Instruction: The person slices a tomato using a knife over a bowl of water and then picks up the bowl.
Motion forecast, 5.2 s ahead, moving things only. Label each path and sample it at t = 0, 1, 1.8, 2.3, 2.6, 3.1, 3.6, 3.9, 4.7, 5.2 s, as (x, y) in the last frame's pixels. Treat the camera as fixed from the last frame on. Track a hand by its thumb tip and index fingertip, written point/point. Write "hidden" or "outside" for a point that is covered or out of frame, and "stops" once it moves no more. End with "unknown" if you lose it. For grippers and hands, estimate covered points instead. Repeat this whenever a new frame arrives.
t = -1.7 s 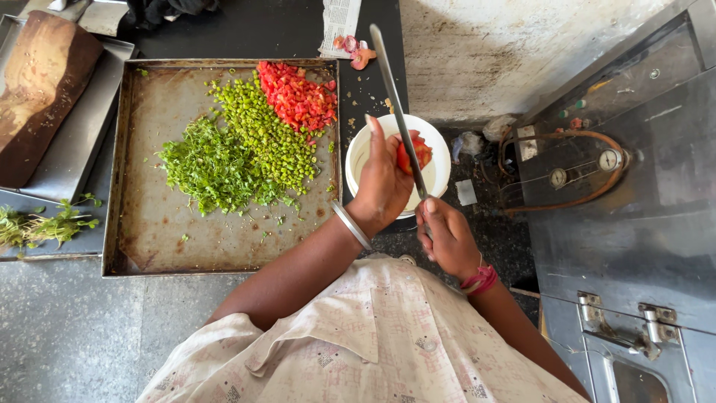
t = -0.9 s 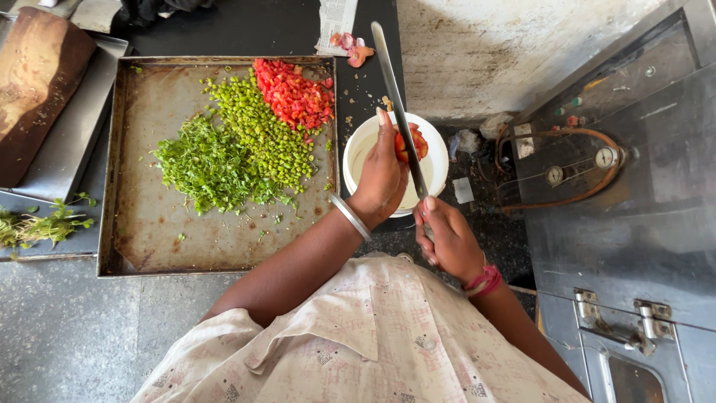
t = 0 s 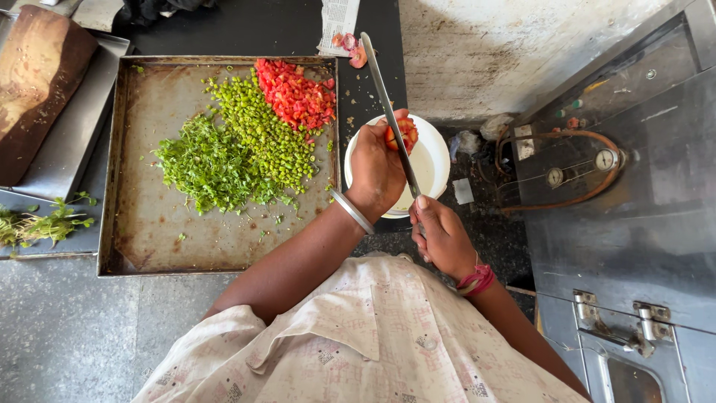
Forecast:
long knife with red handle: (395, 127) (401, 121) (401, 120) (399, 112) (384, 118) (307, 156) (276, 120) (241, 117) (239, 91) (258, 76)
red tomato: (402, 134) (419, 160) (408, 172) (374, 152) (315, 160) (296, 149) (289, 128) (287, 101) (274, 74) (279, 76)
left hand: (381, 125)/(405, 114) (399, 156)/(427, 137) (397, 148)/(427, 149) (342, 126)/(382, 138) (281, 131)/(322, 150) (280, 133)/(298, 136) (267, 113)/(286, 118) (268, 95)/(288, 108) (256, 83)/(276, 87) (258, 86)/(279, 86)
right hand: (422, 198)/(413, 225) (428, 189)/(419, 218) (419, 202)/(413, 214) (424, 192)/(411, 210) (408, 192)/(396, 209) (333, 195)/(344, 196) (329, 160)/(346, 164) (301, 130)/(326, 129) (288, 82)/(317, 74) (303, 69)/(331, 66)

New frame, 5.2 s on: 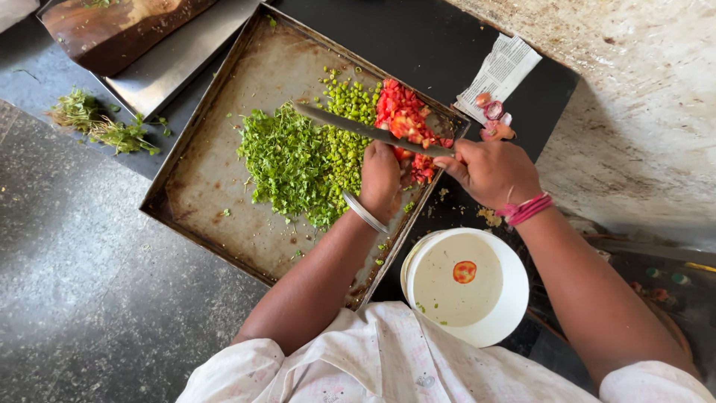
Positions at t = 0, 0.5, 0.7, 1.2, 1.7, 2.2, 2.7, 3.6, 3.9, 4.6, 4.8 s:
long knife with red handle: (386, 137) (402, 134) (390, 124) (403, 123) (404, 121) (388, 98) (417, 91) (431, 116) (425, 118) (467, 172) (488, 187)
red tomato: (405, 137) (400, 135) (407, 137) (410, 143) (413, 151) (411, 131) (403, 124) (429, 135) stops
left hand: (378, 135)/(400, 147) (376, 124)/(397, 141) (385, 129)/(403, 142) (385, 127)/(401, 143) (394, 128)/(409, 154) (393, 129)/(409, 130) (405, 137)/(398, 115) (431, 144)/(421, 137) (425, 144)/(419, 138) stops
right hand: (438, 161)/(467, 165) (450, 157)/(472, 166) (438, 151)/(462, 164) (446, 152)/(464, 168) (445, 150)/(464, 173) (434, 156)/(441, 184) (437, 166)/(458, 163) (456, 171)/(470, 168) (453, 173)/(468, 171) (498, 215)/(512, 211) (521, 231)/(539, 230)

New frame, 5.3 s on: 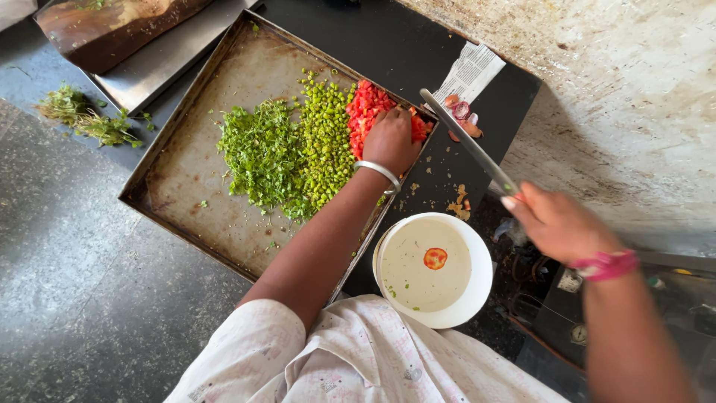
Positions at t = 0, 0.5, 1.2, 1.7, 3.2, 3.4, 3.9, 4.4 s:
long knife with red handle: (479, 154) (403, 112) (359, 123) (351, 131) hidden (372, 118) (366, 113) (377, 110)
red tomato: (416, 125) (400, 130) (394, 135) (394, 132) (396, 128) (399, 122) (404, 120) (397, 120)
left hand: (413, 145)/(404, 122) (394, 122)/(404, 123) (380, 127)/(408, 135) (374, 117)/(393, 143) (382, 111)/(396, 130) (381, 105)/(398, 125) (381, 102)/(399, 126) (381, 111)/(399, 132)
right hand: (509, 202)/(527, 210) (437, 164)/(448, 157) (405, 151)/(428, 151) (401, 159)/(423, 157) (435, 148)/(444, 166) (419, 154)/(436, 165) (417, 150)/(437, 161) (423, 145)/(438, 153)

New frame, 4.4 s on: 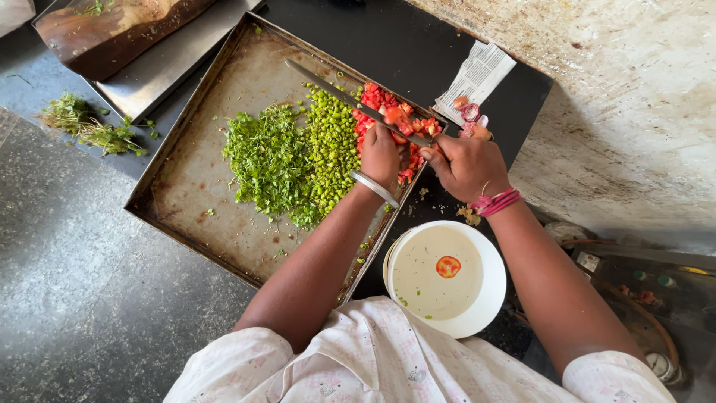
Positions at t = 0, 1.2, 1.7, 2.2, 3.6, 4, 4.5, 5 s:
long knife with red handle: (375, 113) (423, 72) (395, 75) (411, 78) (251, 249) (284, 282) (264, 260) (287, 278)
red tomato: (396, 121) (408, 138) (395, 138) (393, 154) (249, 256) (236, 251) stops
left hand: (379, 112)/(399, 133) (400, 116)/(413, 142) (394, 110)/(400, 143) (395, 165)/(398, 163) (253, 261)/(247, 257) (239, 255)/(237, 247) (245, 260)/(231, 245) (243, 259)/(237, 249)
right hand: (423, 148)/(440, 155) (426, 143)/(419, 125) (415, 141)/(418, 137) (433, 155)/(432, 153) (284, 288)/(300, 281) (322, 325)/(338, 313) (300, 301)/(313, 293) (323, 321)/(339, 306)

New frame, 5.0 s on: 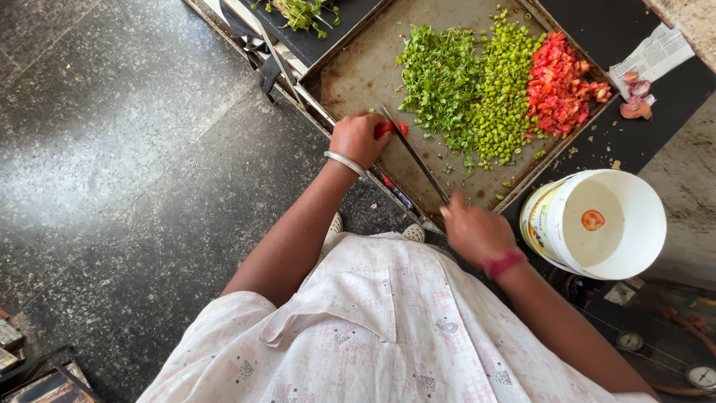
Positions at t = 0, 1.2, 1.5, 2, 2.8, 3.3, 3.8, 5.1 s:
long knife with red handle: (422, 166) (440, 183) (403, 120) (404, 140) (390, 118) (431, 177) (392, 120) (408, 148)
red tomato: (387, 129) (392, 126) (393, 129) (390, 125) (394, 129) (399, 124) (399, 128) (406, 127)
right hand: (446, 213)/(459, 207) (473, 234)/(486, 232) (425, 167)/(435, 170) (428, 187)/(439, 185) (409, 161)/(422, 159) (454, 220)/(467, 215) (414, 164)/(426, 170) (427, 193)/(440, 189)

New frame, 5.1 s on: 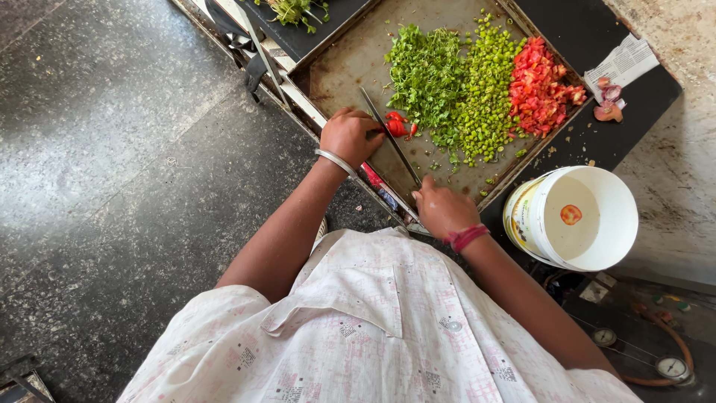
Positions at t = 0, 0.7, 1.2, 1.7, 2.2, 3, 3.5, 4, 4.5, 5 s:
long knife with red handle: (397, 148) (432, 192) (460, 183) (397, 135) (427, 189) (398, 139) (432, 190) (391, 127) (390, 133) (420, 181)
red tomato: (395, 127) (402, 144) (395, 137) (385, 130) stops
left hand: (380, 138)/(378, 128) (384, 137)/(380, 128) (388, 151)/(397, 133) (385, 139)/(380, 128) (387, 137)/(380, 131) (384, 139)/(383, 130) (385, 138)/(381, 130) (383, 138)/(382, 127) (378, 137)/(378, 130) (377, 141)/(377, 135)
right hand: (415, 192)/(428, 187) (463, 244)/(475, 240) (477, 239)/(488, 242) (413, 177)/(424, 179) (451, 237)/(463, 237) (416, 185)/(426, 184) (462, 240)/(471, 234) (409, 170)/(420, 167) (410, 177)/(420, 176) (442, 221)/(455, 215)

